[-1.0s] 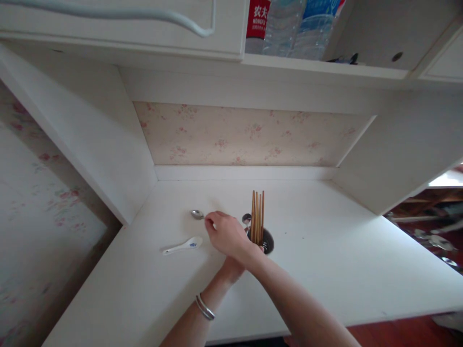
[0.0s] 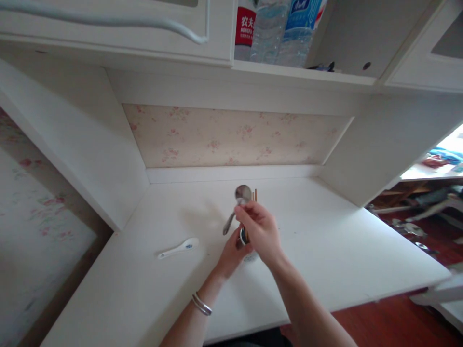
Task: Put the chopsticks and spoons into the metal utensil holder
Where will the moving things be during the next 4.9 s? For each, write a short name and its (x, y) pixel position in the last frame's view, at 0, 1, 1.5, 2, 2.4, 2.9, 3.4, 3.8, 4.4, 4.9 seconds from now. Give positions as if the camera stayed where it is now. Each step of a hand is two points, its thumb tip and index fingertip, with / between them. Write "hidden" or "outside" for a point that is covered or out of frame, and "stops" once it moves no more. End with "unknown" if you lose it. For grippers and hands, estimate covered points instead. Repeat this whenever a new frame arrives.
perforated metal utensil holder: (249, 251) (259, 248) (256, 248) (256, 248) (257, 249) (260, 249) (258, 248) (281, 215) (288, 210) (292, 206)
bunch of wooden chopsticks: (255, 197) (255, 197) (255, 197) (255, 197) (255, 197) (255, 197) (255, 197) (289, 187) (296, 184) (301, 182)
large oval metal spoon: (238, 206) (263, 227) (263, 227) (263, 227) (263, 227) (263, 227) (263, 227) (294, 200) (301, 196) (306, 193)
thin round metal spoon: (242, 220) (242, 220) (242, 220) (242, 220) (242, 220) (242, 220) (242, 220) (277, 193) (285, 189) (291, 186)
white ceramic soup spoon: (180, 248) (180, 248) (192, 244) (194, 241) (249, 213) (253, 233) (254, 236) (284, 206) (291, 201) (296, 197)
left hand: (256, 243)/(253, 226) (252, 239)/(252, 225) (193, 238)/(194, 239) (194, 237)/(192, 243) (250, 206)/(246, 206) (253, 228)/(251, 232) (236, 233)/(231, 244) (229, 236)/(220, 248) stops
right hand: (237, 208)/(236, 212) (250, 256)/(252, 231) (248, 254)/(252, 234) (248, 255)/(252, 234) (248, 255)/(252, 234) (247, 253)/(252, 233) (248, 252)/(255, 234) (276, 214)/(285, 206) unknown

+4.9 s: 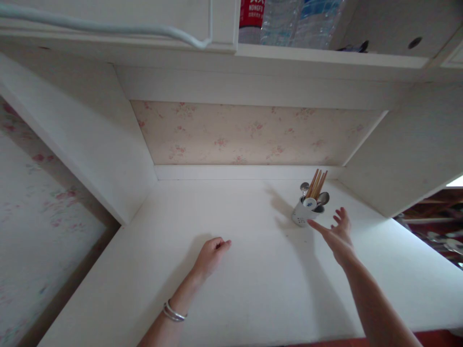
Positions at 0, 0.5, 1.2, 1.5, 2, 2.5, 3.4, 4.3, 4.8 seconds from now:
left hand: (231, 241)/(221, 252) (229, 237)/(221, 252) stops
right hand: (308, 219)/(338, 207) (238, 232)/(244, 249) (223, 232)/(227, 249) (223, 233)/(227, 250) (223, 232)/(227, 249) (223, 232)/(227, 249) (223, 232)/(227, 250) (305, 222)/(326, 221) (294, 209)/(305, 207)

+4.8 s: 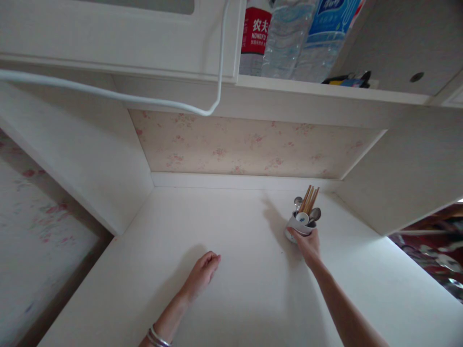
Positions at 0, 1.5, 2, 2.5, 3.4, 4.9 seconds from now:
perforated metal utensil holder: (298, 228) (236, 310) (239, 310) (235, 306) (236, 293) hidden
bunch of wooden chopsticks: (308, 201) (213, 252) (210, 244) (203, 252) (167, 205) hidden
large oval metal spoon: (314, 216) (218, 251) hidden hidden hidden hidden
thin round metal spoon: (297, 204) (207, 262) (205, 257) hidden hidden (176, 212)
white ceramic soup spoon: (302, 219) (220, 266) (215, 260) (206, 254) (175, 204) hidden
left hand: (221, 256)/(215, 268) (212, 241)/(218, 242) (205, 236)/(213, 234) (206, 230)/(203, 230) (180, 184)/(176, 185) (177, 191)/(176, 188)
right hand: (290, 228)/(301, 225) (239, 287)/(225, 300) (243, 287)/(228, 301) (239, 285)/(223, 293) (239, 291)/(233, 277) unknown

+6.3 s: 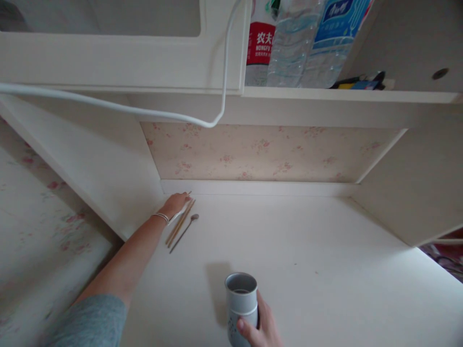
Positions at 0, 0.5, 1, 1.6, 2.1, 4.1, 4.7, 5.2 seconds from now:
perforated metal utensil holder: (242, 309) (242, 309) (242, 311) (242, 311) (240, 315) (226, 203) stops
bunch of wooden chopsticks: (179, 224) (181, 222) (183, 220) (185, 213) (180, 218) stops
right hand: (240, 322)/(237, 301) (241, 323)/(238, 303) (240, 323)/(237, 302) (240, 323)/(238, 301) (238, 329)/(237, 305) (285, 286)/(277, 321) unknown

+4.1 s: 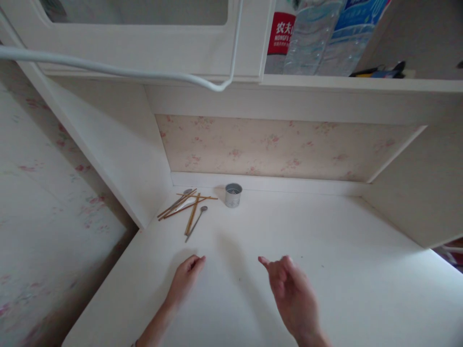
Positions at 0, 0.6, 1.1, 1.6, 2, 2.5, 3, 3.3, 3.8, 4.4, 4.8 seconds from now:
left hand: (205, 257)/(199, 271) (205, 259)/(199, 273) (206, 259)/(199, 273) (207, 257)/(198, 272) (243, 257)/(230, 273) (246, 257)/(233, 270) stops

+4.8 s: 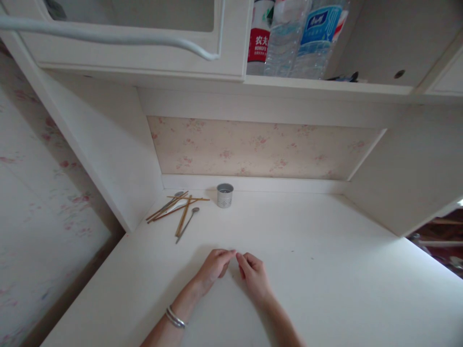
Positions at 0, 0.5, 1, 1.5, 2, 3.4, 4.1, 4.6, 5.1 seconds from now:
bunch of wooden chopsticks: (177, 207) (177, 207) (177, 207) (177, 207) (175, 209) (194, 251) (186, 258) stops
large oval metal spoon: (172, 200) (172, 200) (172, 200) (172, 200) hidden (181, 250) (191, 241) (183, 249) (183, 249)
thin round metal spoon: (188, 224) (188, 224) (188, 224) (188, 224) (188, 224) (213, 266) (206, 277) (209, 280) (209, 280)
left hand: (237, 250)/(225, 264) (237, 250)/(225, 264) (237, 250)/(225, 265) (234, 248)/(224, 261) (199, 203)/(196, 198) (219, 247)/(216, 234) (202, 248)/(203, 238) (214, 261)/(216, 265) (212, 260)/(214, 265)
right hand: (238, 253)/(242, 272) (237, 253)/(241, 273) (236, 255)/(240, 273) (234, 256)/(240, 275) (235, 256)/(241, 274) (235, 257)/(237, 274) (232, 260)/(234, 276) (226, 216)/(227, 210) (228, 200)/(229, 199)

